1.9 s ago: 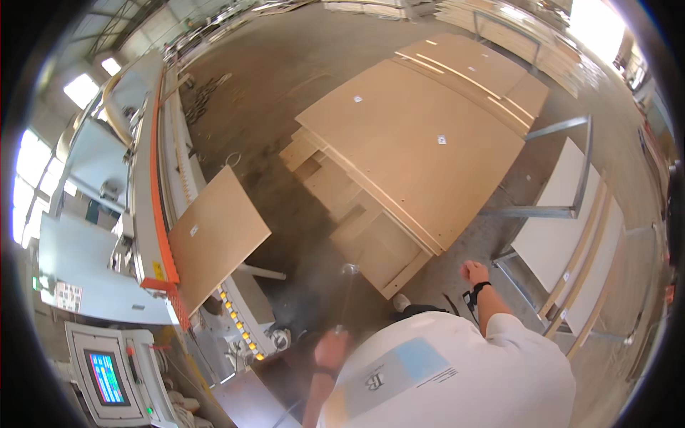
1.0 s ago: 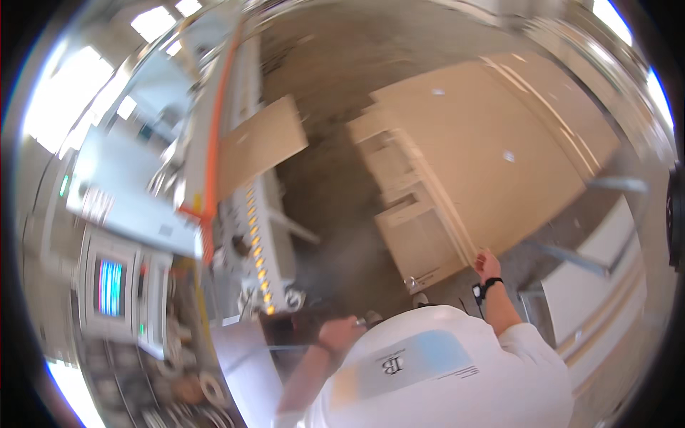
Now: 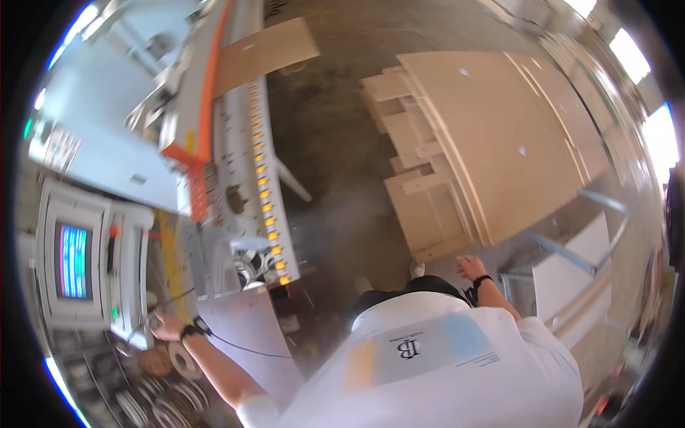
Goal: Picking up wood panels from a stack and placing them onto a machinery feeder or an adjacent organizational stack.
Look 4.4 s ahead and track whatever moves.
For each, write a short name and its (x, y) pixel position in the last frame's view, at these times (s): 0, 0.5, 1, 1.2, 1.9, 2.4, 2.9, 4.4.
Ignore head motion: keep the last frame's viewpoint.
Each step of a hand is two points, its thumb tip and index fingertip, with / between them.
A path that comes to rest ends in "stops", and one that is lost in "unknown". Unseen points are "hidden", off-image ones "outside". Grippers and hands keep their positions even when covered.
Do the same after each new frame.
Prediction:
wide brown wood panel with label: (519, 166) (519, 166) (523, 167) (526, 170) (494, 182) (449, 203) (385, 227) (303, 183)
left hand: (159, 306)/(153, 311) (383, 241)/(383, 238) (462, 233)/(460, 237) (476, 216)/(476, 222) (389, 226)/(391, 228) (313, 271)/(320, 277) (266, 299)/(271, 304) (280, 254)/(264, 246)
right hand: (459, 255)/(457, 261) (491, 241)/(486, 244) (500, 239)/(490, 242) (501, 243)/(490, 249) (532, 230)/(529, 234) (510, 229)/(506, 243) (497, 232)/(492, 242) (426, 189)/(429, 190)

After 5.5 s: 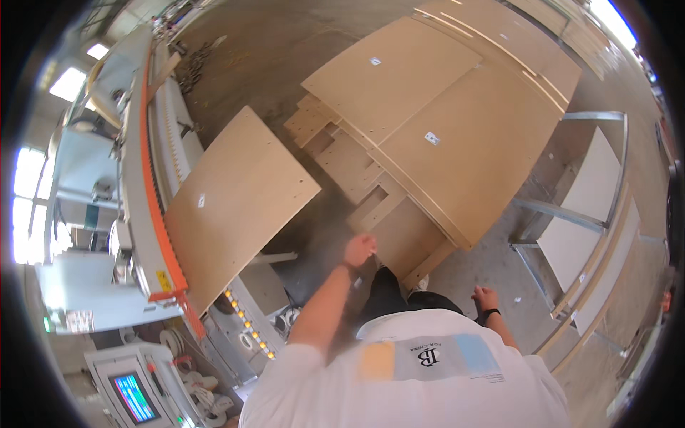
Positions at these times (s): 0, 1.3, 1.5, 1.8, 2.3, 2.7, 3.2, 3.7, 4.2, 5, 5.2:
wide brown wood panel with label: (387, 75) (398, 105) (413, 133) (423, 184) (424, 222) (400, 247) (318, 300) (280, 317) (263, 299) (252, 230) (252, 230)
left hand: (372, 238)/(375, 238) (392, 184)/(392, 191) (401, 231)/(398, 233) (374, 282)/(378, 287) (343, 316)/(349, 318) (310, 333)/(312, 331) (269, 381)/(276, 382) (290, 372)/(274, 371) (274, 355)/(261, 355) (353, 326)/(352, 321) (375, 333)/(373, 328)
right hand: (476, 286)/(474, 293) (467, 320)/(465, 322) (480, 306)/(479, 308) (509, 256)/(510, 255) (526, 206)/(532, 206) (521, 217)/(523, 224) (457, 244)/(464, 249) (400, 285)/(410, 276) (376, 262)/(390, 252) (463, 256)/(463, 264) (480, 238)/(479, 244)

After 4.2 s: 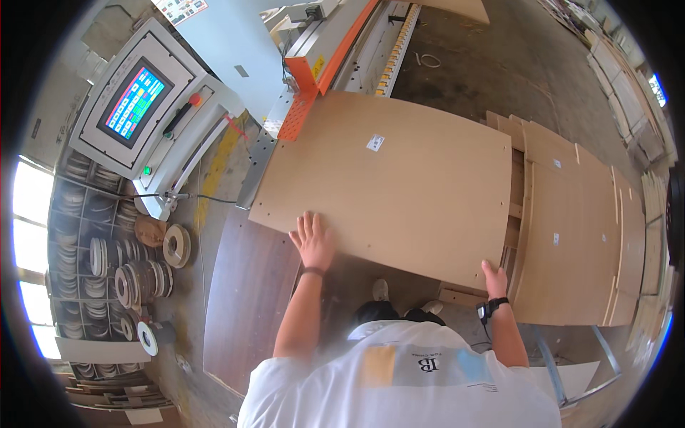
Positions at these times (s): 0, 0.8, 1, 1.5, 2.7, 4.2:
wide brown wood panel with label: (385, 182) outside stops
medium brown wood panel with label: (559, 262) (559, 262) (559, 262) (563, 266) (555, 294) (386, 179)
left hand: (329, 228)/(315, 213) (414, 280)/(413, 276) (413, 301)/(411, 297) (406, 296)/(404, 291) (509, 276)/(506, 278) (356, 235)/(363, 236)
right hand: (484, 260)/(489, 265) (500, 320)/(492, 325) (511, 322)/(504, 325) (515, 312)/(503, 318) (494, 371)/(486, 366) (468, 245)/(475, 250)

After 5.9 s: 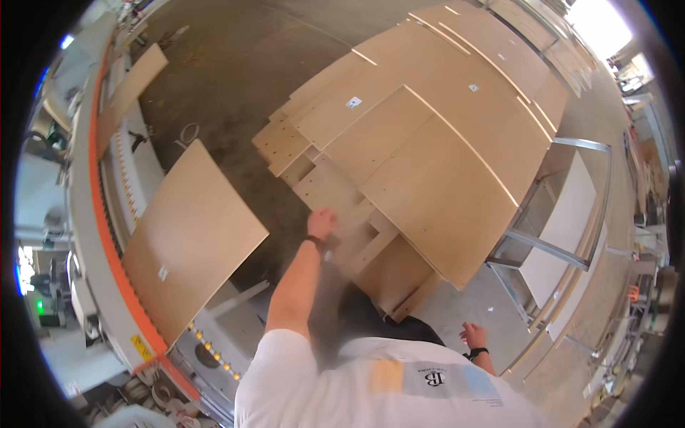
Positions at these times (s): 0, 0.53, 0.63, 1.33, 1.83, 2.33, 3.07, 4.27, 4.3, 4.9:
narrow brown wood panel with label: (348, 106) (350, 106) (350, 104) (317, 211) (374, 375) (355, 406) (264, 366) (209, 313) (208, 310) (135, 221)
support rail with yellow rollers: (201, 340) (201, 340) (201, 340) (201, 340) (201, 340) (201, 340) (201, 340) (159, 304) (158, 301) (191, 323)
left hand: (331, 210)/(334, 212) (320, 145)/(316, 148) (319, 135)/(317, 141) (301, 255)/(299, 249) (318, 400)/(308, 392) (297, 418)/(271, 418) outside/(292, 426) (281, 403)/(284, 401) (280, 401)/(283, 398) (278, 402)/(264, 399)
right hand: (466, 322)/(462, 326) (448, 364)/(445, 366) (447, 363)/(445, 366) (461, 311)/(459, 315) (438, 263)/(432, 246) (416, 318)/(409, 308) (300, 341)/(302, 328) (215, 291)/(221, 287) (214, 288)/(219, 285) (309, 286)/(314, 289)

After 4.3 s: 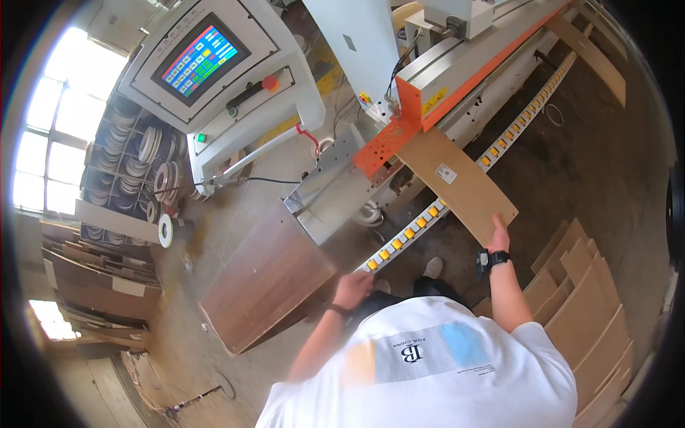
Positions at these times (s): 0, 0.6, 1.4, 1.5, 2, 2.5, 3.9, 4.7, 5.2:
narrow brown wood panel with label: (456, 182) (539, 102) (539, 102) (539, 102) (539, 102) (539, 102) (539, 102) hidden hidden
long brown wood panel with label: (574, 396) (574, 396) (574, 396) (574, 396) (574, 396) (568, 400) (543, 423) outside (505, 408)
support rail with yellow rollers: (498, 148) (468, 178) (494, 181) (495, 181) (510, 172) stops
left hand: (369, 275)/(370, 277) (372, 276)/(373, 258) (383, 303)/(394, 286) (387, 303)/(395, 286) (426, 368)/(430, 363) (412, 391)/(415, 387) (442, 385)/(443, 381) (500, 408)/(499, 411) (473, 409)/(484, 402)
right hand: (497, 210)/(492, 208) (486, 299)/(479, 300) (423, 398)/(418, 396) (422, 402)/(416, 401) (440, 424)/(435, 421) outside outside outside outside

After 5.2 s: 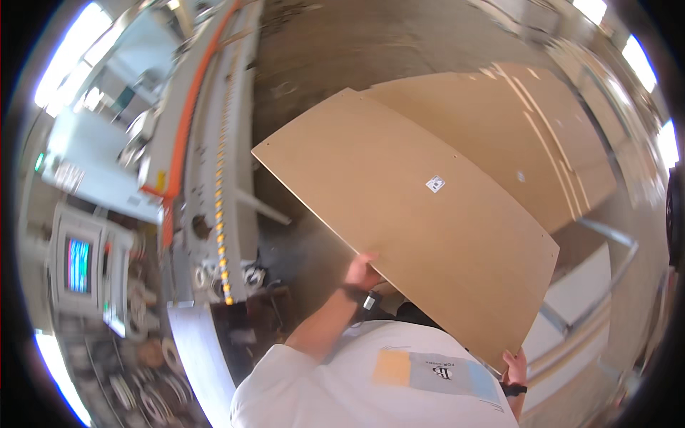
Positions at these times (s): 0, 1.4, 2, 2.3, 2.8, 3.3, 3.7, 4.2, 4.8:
long brown wood panel with label: (412, 214) (281, 247) (276, 207) (273, 187) (281, 138) stops
large brown wood panel with label: (498, 139) (498, 139) (498, 139) (498, 139) (498, 139) (498, 139) (471, 184) (466, 182) (478, 172)
left hand: (375, 253)/(387, 239) (282, 305)/(291, 302) (271, 257)/(283, 257) (270, 240)/(278, 238) (353, 259)/(358, 261) (422, 267)/(421, 264) (422, 255)/(415, 256) (398, 259)/(393, 259) (403, 271)/(401, 269)
right hand: (506, 348)/(509, 337) (422, 244)/(426, 241) (410, 196)/(416, 197) (421, 190)/(425, 189) (451, 275)/(451, 276) (469, 329)/(467, 336) (476, 344)/(474, 350) (472, 325)/(469, 330) (526, 245)/(522, 249)

